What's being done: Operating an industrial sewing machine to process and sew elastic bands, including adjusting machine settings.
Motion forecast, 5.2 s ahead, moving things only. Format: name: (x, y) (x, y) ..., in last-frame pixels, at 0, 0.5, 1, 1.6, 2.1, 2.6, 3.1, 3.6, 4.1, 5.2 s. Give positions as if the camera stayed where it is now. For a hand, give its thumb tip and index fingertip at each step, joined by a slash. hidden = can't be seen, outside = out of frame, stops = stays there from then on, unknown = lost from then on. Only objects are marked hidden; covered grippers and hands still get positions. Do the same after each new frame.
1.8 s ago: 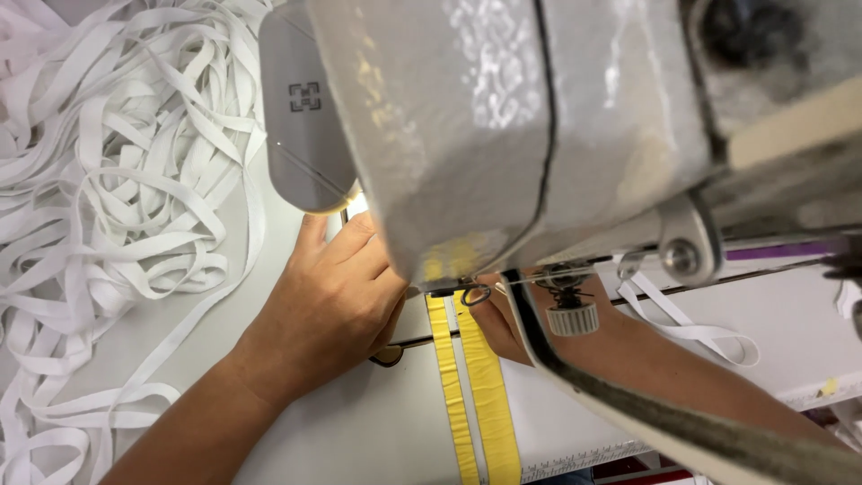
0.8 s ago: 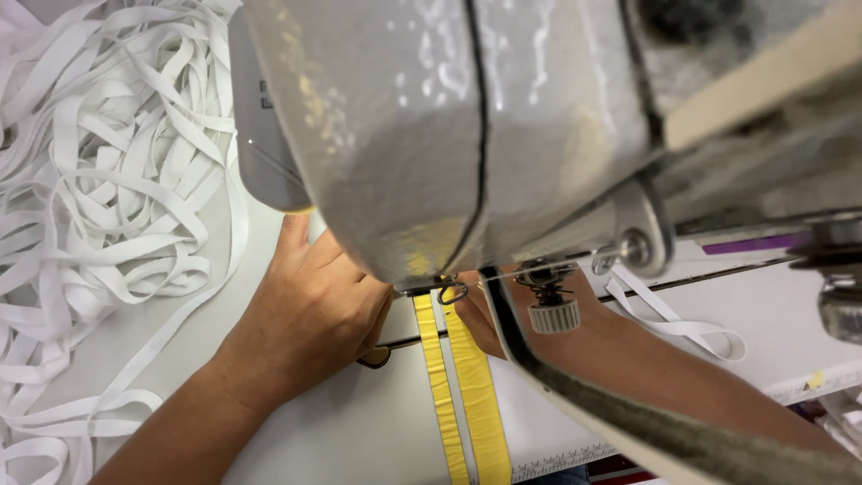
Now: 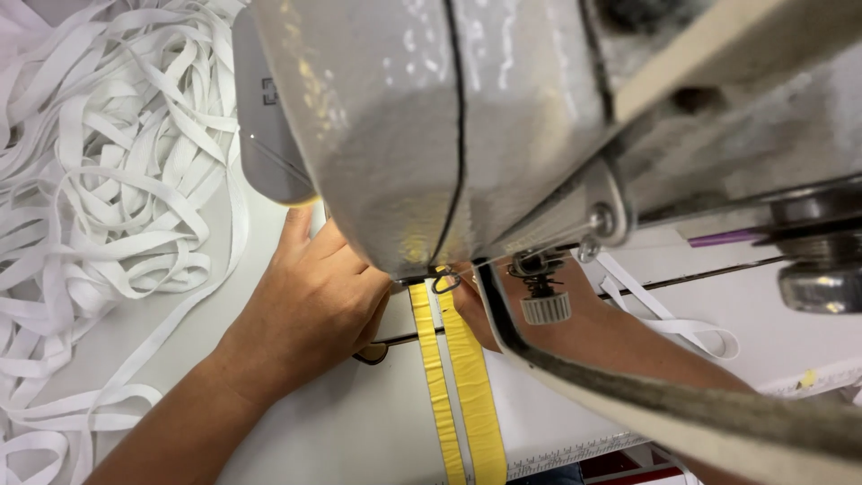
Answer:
thin white sewing thread: hidden hidden hidden hidden hidden hidden hidden (389, 183) (416, 112) (440, 305)
left hand: (351, 267)/(367, 293) (362, 263)/(374, 291) (359, 264)/(370, 290) (364, 262)/(371, 288) (356, 262)/(370, 284) (337, 258)/(347, 291) (355, 242)/(361, 275) (361, 237)/(357, 272) (371, 248)/(407, 231) (361, 266)/(383, 256)
right hand: (490, 239)/(498, 241) (492, 240)/(478, 247) (488, 239)/(455, 252) (487, 258)/(496, 246) (485, 240)/(477, 238) (491, 228)/(482, 237) (501, 220)/(501, 240) (494, 248)/(514, 269) (472, 255)/(452, 234) outside

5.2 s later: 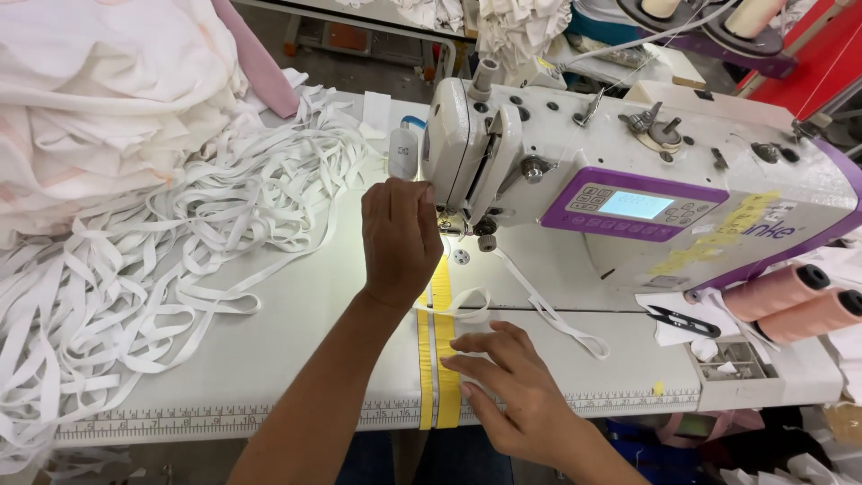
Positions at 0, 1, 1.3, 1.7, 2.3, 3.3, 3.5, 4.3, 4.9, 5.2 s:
thin white sewing thread: (443, 218) (423, 244) (455, 248) (434, 238) (464, 221) (440, 269) (423, 294) hidden hidden (434, 284)
left hand: (421, 192)/(427, 196) (419, 252)/(420, 263) (458, 294)/(466, 303) (423, 261)/(423, 262) (457, 213)/(459, 206) (421, 283)/(424, 299) (413, 324)/(417, 326) (379, 308)/(376, 319) (447, 326)/(445, 330) (410, 323)/(403, 334)
right hand: (468, 382)/(449, 363) (457, 425)/(428, 410) (501, 317)/(467, 284) (438, 283)/(437, 285) (434, 287)/(433, 293) (437, 339)/(432, 345) (441, 277)/(432, 274) (457, 290)/(456, 281) (459, 276)/(462, 264) (445, 244)/(452, 251)

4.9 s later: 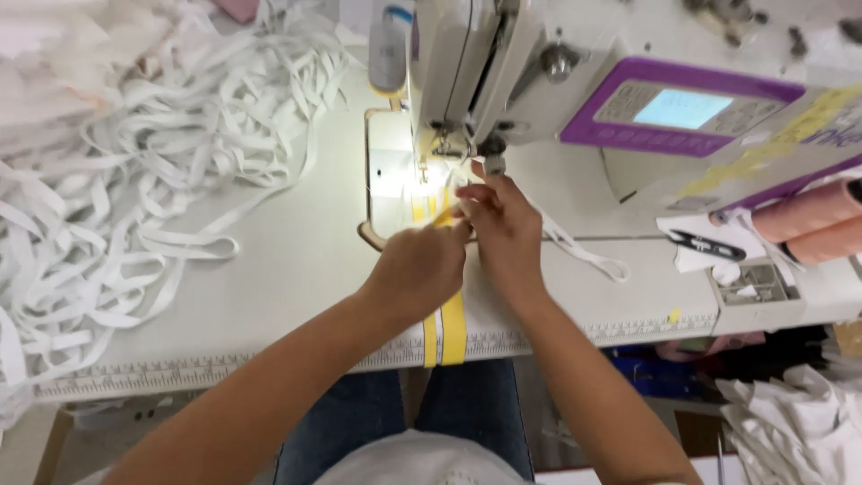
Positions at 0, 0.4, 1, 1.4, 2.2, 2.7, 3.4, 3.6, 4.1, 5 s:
thin white sewing thread: hidden (436, 212) (438, 238) (434, 239) (428, 242) (417, 222) (424, 225) (442, 225) (430, 226) (521, 358)
left hand: (452, 257)/(450, 261) (412, 257)/(405, 269) (412, 259)/(422, 235) (430, 229)/(418, 234) (427, 286)/(429, 270) (421, 279)/(418, 271) (423, 278)/(421, 264) (421, 283)/(422, 279) (413, 285)/(407, 273) (461, 334)/(467, 353)
right hand: (465, 202)/(468, 188) (447, 166)/(455, 174) (445, 241)/(451, 249) (456, 316)/(444, 320) unknown

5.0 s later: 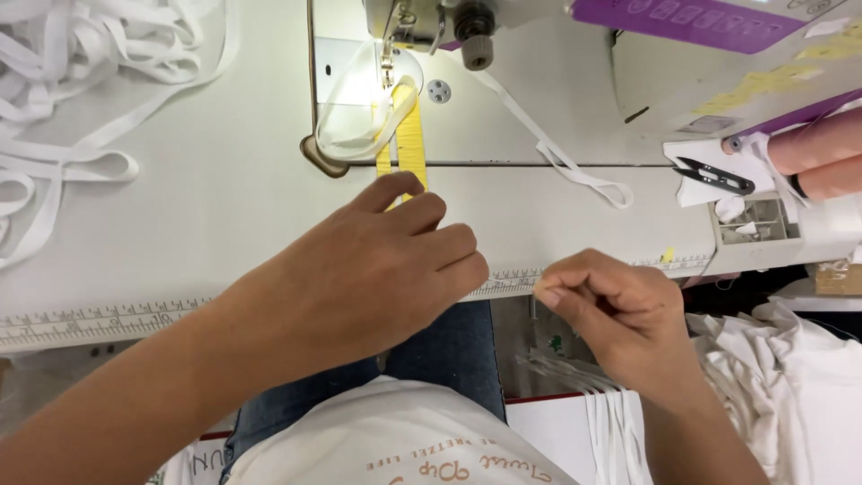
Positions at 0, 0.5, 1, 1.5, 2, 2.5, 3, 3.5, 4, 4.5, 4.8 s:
black thread snips: (714, 176) (714, 176) (702, 192) (538, 289) (477, 186) (554, 264) (747, 456) (506, 338) (482, 304) (487, 322) (503, 297)
thin white sewing thread: (512, 284) (444, 158) (381, 43) (399, 62) (441, 268) (489, 358) (672, 418) (490, 233) (497, 248) (496, 238) (489, 247)
left hand: (443, 256)/(449, 279) (377, 238)/(389, 262) (351, 72)/(342, 45) (390, 71)/(382, 84) (433, 311)/(408, 317) (473, 396)/(451, 409) (688, 481)/(617, 434) (470, 227)/(461, 228) (478, 242)/(475, 244) (483, 241)/(480, 247) (479, 251)/(477, 254)
right hand: (545, 293)/(542, 302) (729, 194)/(722, 171) (706, 205)/(696, 198) (565, 291)/(547, 269) (436, 177)/(415, 179) (498, 260)/(470, 273) (679, 417)/(637, 418) (528, 318)/(468, 346) (504, 276)/(457, 312) (511, 300)/(462, 332) (524, 270)/(484, 317)

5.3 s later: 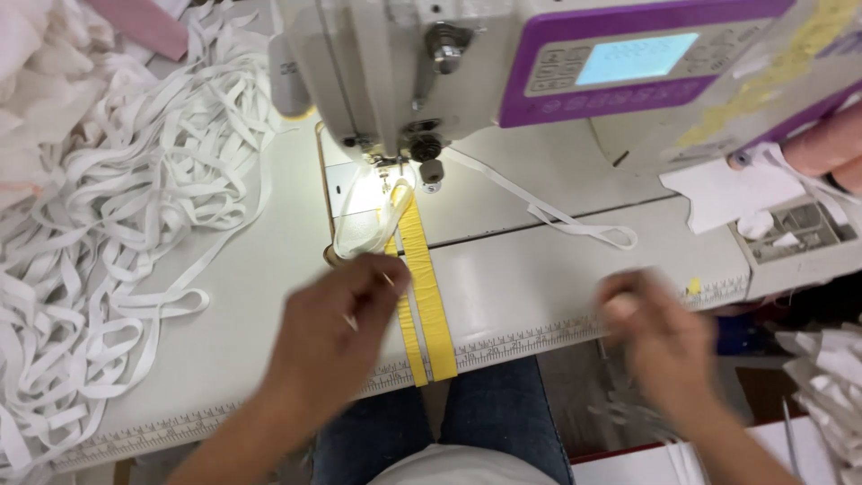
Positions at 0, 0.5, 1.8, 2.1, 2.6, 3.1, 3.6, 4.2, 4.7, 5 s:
white elastic band strip: (474, 164) (474, 164) (474, 164) (474, 164) (474, 164) (474, 164) (474, 164) (382, 230) (378, 211) (378, 211)
black thread snips: (630, 299) (745, 191) stops
thin white sewing thread: (407, 276) (373, 168) (388, 172) (388, 173) (392, 168) (415, 250) (416, 272) (387, 250) (331, 150) hidden
left hand: (395, 284)/(406, 279) (357, 172)/(360, 187) (364, 166)/(355, 183) (366, 171)/(354, 186) (360, 171)/(357, 180) (395, 264)/(407, 249) (408, 291)/(412, 303) (382, 274)/(389, 282) (249, 144)/(257, 156) (250, 140)/(251, 146)
right hand: (619, 296)/(606, 298) (545, 207)/(544, 185) (382, 179)/(372, 178) (382, 177)/(373, 176) (397, 173)/(401, 166) (471, 266)/(458, 273) (448, 260)/(432, 255) (418, 239)/(388, 213) (419, 203)/(393, 179) (399, 174)/(400, 166)

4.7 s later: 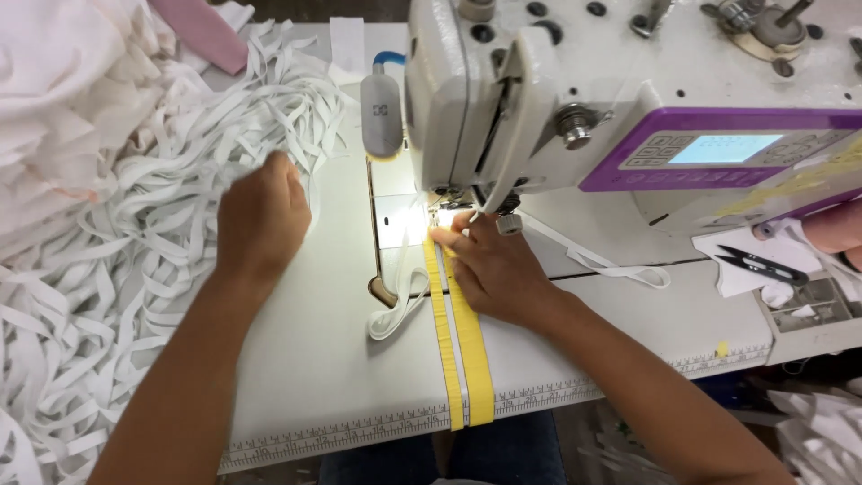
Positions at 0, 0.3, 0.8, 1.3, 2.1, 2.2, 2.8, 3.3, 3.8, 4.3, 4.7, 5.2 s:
white elastic band strip: (409, 256) (409, 256) (409, 256) (401, 233) (402, 188) (403, 183) (361, 180) (530, 223) (513, 217) (448, 219) (446, 218) (423, 277)
left hand: (288, 179)/(294, 192) (286, 172)/(286, 179) (271, 166)/(276, 177) (352, 292)/(356, 283) (376, 181)/(373, 160) (374, 178)/(370, 145) (172, 167)/(182, 180) (173, 387)/(194, 389) (282, 304)/(293, 298) (253, 348)/(251, 354) (176, 442)/(201, 408) (415, 461)/(420, 462)
right hand: (456, 257)/(432, 230) (445, 230)/(447, 222) (458, 223)/(466, 227) (534, 252)/(525, 241) (500, 199)/(498, 194) (504, 205)/(502, 200) (533, 208)/(554, 222) (622, 272)/(618, 272) (662, 288)/(660, 299) (647, 288)/(645, 302) (647, 289)/(646, 276) (423, 468)/(430, 478)

